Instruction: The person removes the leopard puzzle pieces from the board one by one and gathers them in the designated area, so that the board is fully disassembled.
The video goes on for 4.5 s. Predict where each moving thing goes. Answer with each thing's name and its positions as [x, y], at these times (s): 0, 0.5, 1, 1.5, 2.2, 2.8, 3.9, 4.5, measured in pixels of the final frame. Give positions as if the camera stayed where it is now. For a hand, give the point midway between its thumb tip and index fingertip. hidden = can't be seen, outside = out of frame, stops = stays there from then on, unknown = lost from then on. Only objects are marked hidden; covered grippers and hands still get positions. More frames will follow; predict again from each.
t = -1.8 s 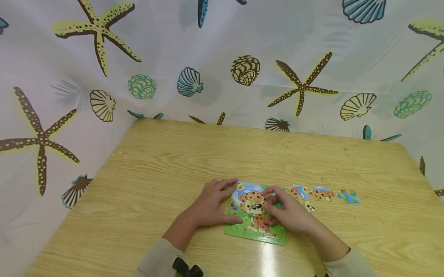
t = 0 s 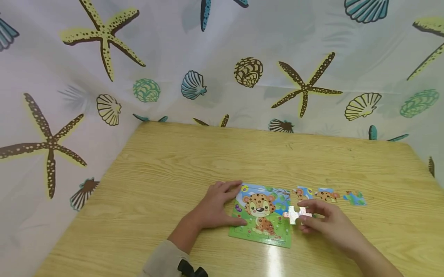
puzzle piece with leopard's nose and eye: [297, 215] [318, 206] [333, 211] [336, 211] [334, 212] hidden [338, 211] [338, 211]
right hand: [279, 204] [297, 199] [309, 202] [311, 202] [311, 201] [286, 198] [263, 205] [267, 202]

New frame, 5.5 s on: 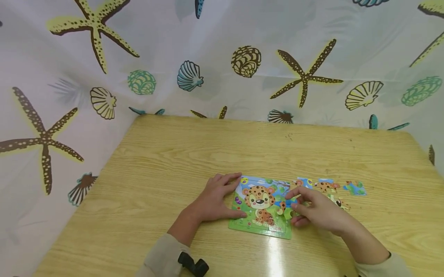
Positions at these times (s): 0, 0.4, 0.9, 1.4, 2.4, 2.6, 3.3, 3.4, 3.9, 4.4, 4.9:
blue and green puzzle piece with spotted tab: [287, 205] [302, 204] [324, 205] [347, 202] [371, 205] [370, 205] [366, 203] [366, 203] [366, 205] [366, 206] [367, 208]
right hand: [271, 196] [284, 195] [303, 196] [322, 192] [341, 191] [340, 192] [340, 193] [339, 192] [328, 192] [305, 192] [280, 194]

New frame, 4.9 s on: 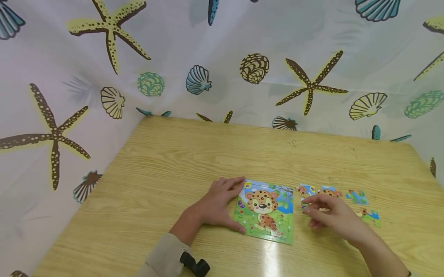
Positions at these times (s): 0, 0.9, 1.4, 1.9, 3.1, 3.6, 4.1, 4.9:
green grass corner puzzle piece: [248, 223] [248, 223] [248, 223] [248, 223] [251, 221] [254, 222] [255, 222] [289, 225]
right hand: [284, 200] [247, 202] [240, 206] [235, 207] [243, 203] [245, 206] [249, 209] [273, 211]

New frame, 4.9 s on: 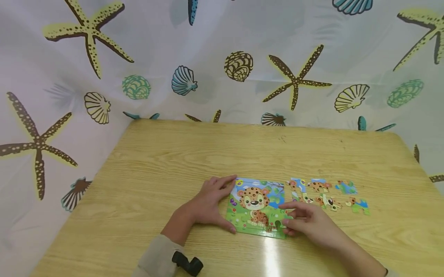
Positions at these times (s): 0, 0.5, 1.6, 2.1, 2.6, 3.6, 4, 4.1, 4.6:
green grass corner puzzle piece: [276, 219] [299, 222] [305, 216] [308, 217] stops
right hand: [264, 207] [282, 209] [286, 206] [288, 202] [284, 201] [245, 207] stops

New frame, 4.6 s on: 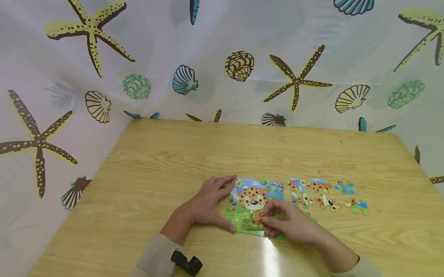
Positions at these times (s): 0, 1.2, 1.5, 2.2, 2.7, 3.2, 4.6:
puzzle piece with leopard's paws: [256, 220] [286, 223] [296, 225] [324, 218] [336, 219] [337, 221] hidden
right hand: [247, 210] [274, 212] [283, 213] [306, 207] [314, 206] [313, 208] [289, 207]

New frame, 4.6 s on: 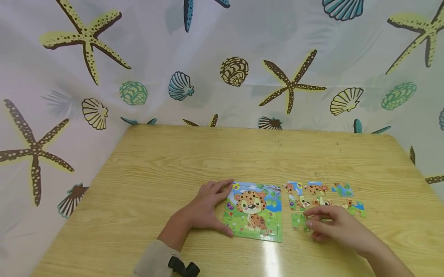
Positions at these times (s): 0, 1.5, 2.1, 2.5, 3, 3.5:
green corner puzzle piece with leopard's tail: [271, 225] [270, 226] [276, 225] [288, 222] [308, 223] [337, 218]
right hand: [286, 210] [252, 206] [262, 208] [273, 207] [294, 210] [317, 205]

